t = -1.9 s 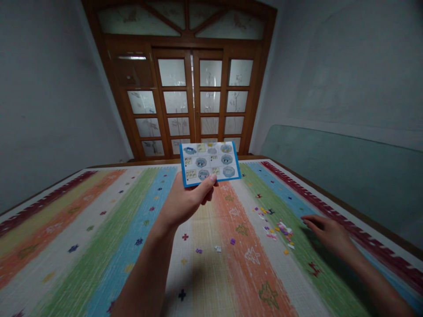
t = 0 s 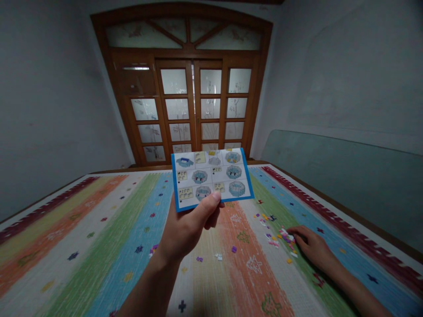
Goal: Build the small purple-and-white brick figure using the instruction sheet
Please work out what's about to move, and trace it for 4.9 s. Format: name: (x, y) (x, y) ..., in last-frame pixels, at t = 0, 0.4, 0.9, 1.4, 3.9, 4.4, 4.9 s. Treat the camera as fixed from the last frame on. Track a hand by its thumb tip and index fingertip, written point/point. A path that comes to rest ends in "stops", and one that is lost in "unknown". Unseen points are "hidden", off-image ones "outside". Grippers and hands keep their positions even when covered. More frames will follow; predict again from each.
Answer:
blue-bordered instruction sheet: (211, 178) (211, 180) (211, 180) (212, 180) hidden (106, 234) (159, 216)
small white brick: hidden hidden hidden hidden (289, 254) (237, 255) (238, 255)
left hand: (217, 192)/(218, 209) (215, 195)/(217, 215) stops
right hand: (293, 234)/(286, 234) (292, 234)/(286, 234) (293, 234)/(286, 234) (292, 234)/(286, 235) (288, 250)/(291, 255) (239, 254)/(237, 258) (239, 255)/(238, 259)

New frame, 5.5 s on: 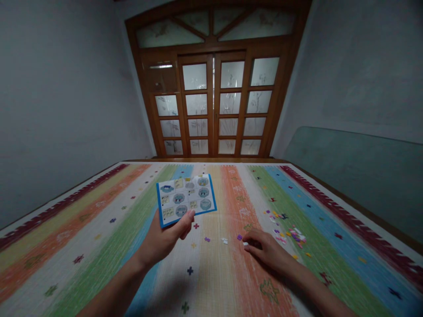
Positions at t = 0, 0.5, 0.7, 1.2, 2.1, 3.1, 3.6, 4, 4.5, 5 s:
blue-bordered instruction sheet: (186, 198) (187, 198) (188, 199) (189, 201) (191, 201) (120, 245) (126, 256) (132, 255) (179, 239) (163, 236)
round purple, white and yellow brick assembly: (173, 229) (173, 229) (173, 229) (173, 229) (173, 229) (173, 229) (172, 230) (185, 240) (225, 267) (224, 267)
left hand: (192, 210)/(183, 229) (192, 210)/(182, 231) (193, 212)/(182, 233) (195, 214)/(184, 234) (198, 215)/(185, 236) (124, 252)/(115, 258) (129, 267)/(117, 281) (135, 267)/(122, 285) (183, 254)/(170, 265) (168, 248)/(152, 262)
right hand: (245, 246)/(243, 244) (245, 245)/(246, 248) (245, 245)/(246, 248) (245, 246)/(247, 249) (245, 245)/(246, 249) (243, 243)/(243, 244) (173, 249)/(168, 215) (187, 249)/(178, 230) (226, 282)/(216, 252) (201, 235)/(200, 229)

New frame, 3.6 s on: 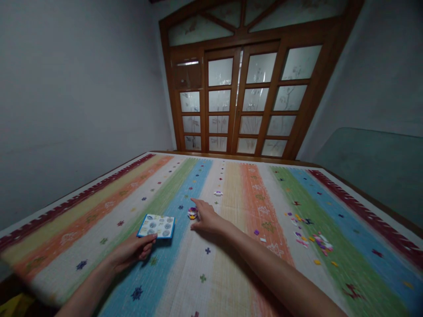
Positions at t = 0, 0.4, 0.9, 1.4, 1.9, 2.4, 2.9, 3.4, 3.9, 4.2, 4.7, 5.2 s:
blue-bordered instruction sheet: (157, 226) (163, 225) (201, 219) (188, 215) (186, 214) (205, 207) (223, 204) (224, 204) (223, 203) (220, 201) stops
round purple, white and yellow brick assembly: (193, 213) (206, 222) (241, 251) stops
left hand: (160, 235)/(150, 244) (166, 235)/(155, 247) (205, 232)/(193, 239) (193, 225)/(178, 234) (191, 223)/(179, 232) (210, 218)/(198, 227) (234, 218)/(221, 234) (234, 216)/(223, 242) (236, 216)/(222, 239) (233, 214)/(220, 236) (231, 213)/(219, 237) (230, 217)/(219, 239)
right hand: (192, 230)/(189, 201) (206, 232)/(198, 214) (240, 267)/(233, 239) (219, 222)/(218, 218) (219, 226)/(217, 220) (232, 205)/(226, 213) (241, 210)/(243, 227) (259, 215)/(259, 234) (274, 231)/(267, 229) (276, 230)/(268, 230) (256, 231)/(251, 235) (261, 233)/(259, 237)

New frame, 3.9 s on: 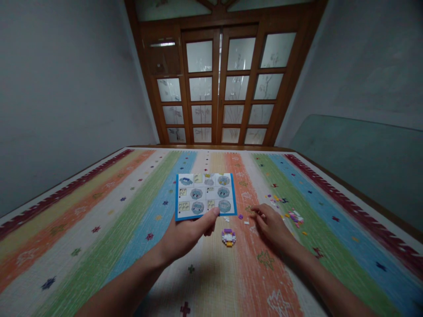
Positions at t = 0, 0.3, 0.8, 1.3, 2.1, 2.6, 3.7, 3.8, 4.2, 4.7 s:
blue-bordered instruction sheet: (206, 195) (203, 193) (202, 192) (201, 194) (176, 244) stops
small purple brick: (241, 217) (241, 217) (239, 217) (244, 218) (246, 238) (247, 253) (249, 257) (249, 259) (238, 244) (230, 232)
left hand: (218, 208)/(205, 233) (216, 206)/(203, 230) (213, 205)/(202, 231) (212, 210)/(201, 233) (182, 283)/(165, 306) (232, 260)/(237, 258) (239, 288)/(237, 287) (239, 288)/(238, 287) (226, 247)/(230, 247) (228, 238)/(230, 239)
right hand: (257, 214)/(250, 213) (258, 213)/(251, 214) (241, 217)/(236, 220) (245, 218)/(243, 222) (245, 245)/(242, 251) (245, 254)/(242, 253) (249, 260)/(246, 259) (250, 261)/(246, 261) (240, 245)/(237, 248) (232, 238)/(226, 238)

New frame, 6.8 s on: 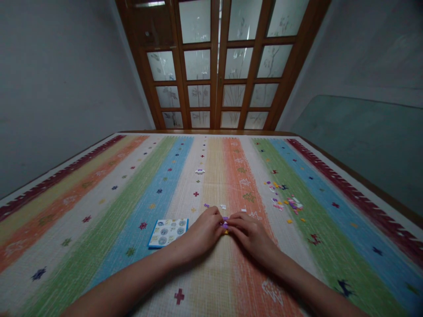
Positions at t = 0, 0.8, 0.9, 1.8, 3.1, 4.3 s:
blue-bordered instruction sheet: (169, 232) (169, 232) (169, 232) (169, 232) (208, 214) (210, 217)
left hand: (226, 226)/(227, 229) (221, 227)/(223, 226) (221, 227)/(223, 227) (222, 227)/(223, 228) (206, 209)/(199, 198) (210, 229)/(200, 244)
right hand: (228, 227)/(223, 227) (228, 233)/(223, 235) (229, 232)/(223, 236) (229, 232)/(222, 228) (226, 220)/(230, 240) (260, 231)/(250, 263)

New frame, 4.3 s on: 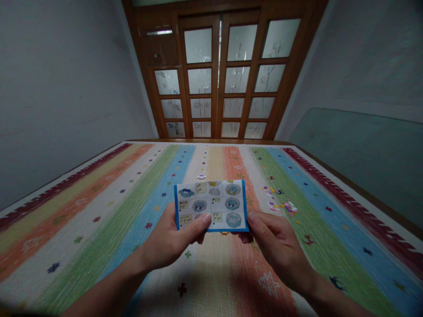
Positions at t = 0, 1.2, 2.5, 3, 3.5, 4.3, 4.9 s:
blue-bordered instruction sheet: (211, 206) (183, 191) (189, 193) (189, 193) (188, 195) (197, 207) (200, 210)
small white brick: hidden (224, 209) hidden (237, 227) (237, 226) hidden hidden
left hand: (211, 217)/(202, 230) (185, 199)/(180, 206) (191, 201)/(187, 208) (190, 203)/(186, 209) (189, 202)/(186, 206) (198, 213)/(189, 225) (201, 216)/(194, 225)
right hand: (248, 214)/(242, 243) (226, 209)/(221, 212) (240, 225)/(239, 230) (240, 229)/(237, 229) (240, 225)/(238, 230) (229, 225)/(227, 230) (228, 226)/(226, 230)

